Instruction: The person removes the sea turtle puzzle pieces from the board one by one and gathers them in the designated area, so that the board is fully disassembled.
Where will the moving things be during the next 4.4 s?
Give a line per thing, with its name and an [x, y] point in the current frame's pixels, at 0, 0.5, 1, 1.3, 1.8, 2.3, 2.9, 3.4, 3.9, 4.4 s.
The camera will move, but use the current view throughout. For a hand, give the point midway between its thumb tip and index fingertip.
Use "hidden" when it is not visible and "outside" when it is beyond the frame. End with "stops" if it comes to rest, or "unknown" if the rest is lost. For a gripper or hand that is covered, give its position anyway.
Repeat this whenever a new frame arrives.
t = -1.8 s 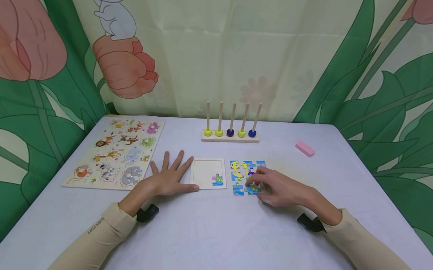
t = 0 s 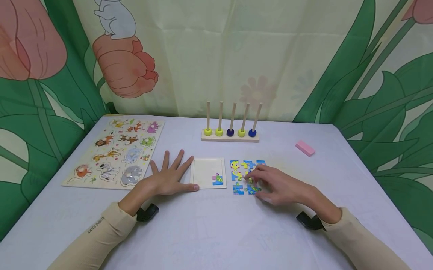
blue, green and pink corner puzzle piece: [218, 180] [218, 180] [218, 180] [217, 180] [217, 180] [218, 180] [219, 180] [228, 178] [243, 181] [265, 187]
right hand: [252, 189] [230, 180] [219, 181] [220, 182] [220, 182] [219, 182] [221, 182] [230, 181] [246, 183] [267, 188]

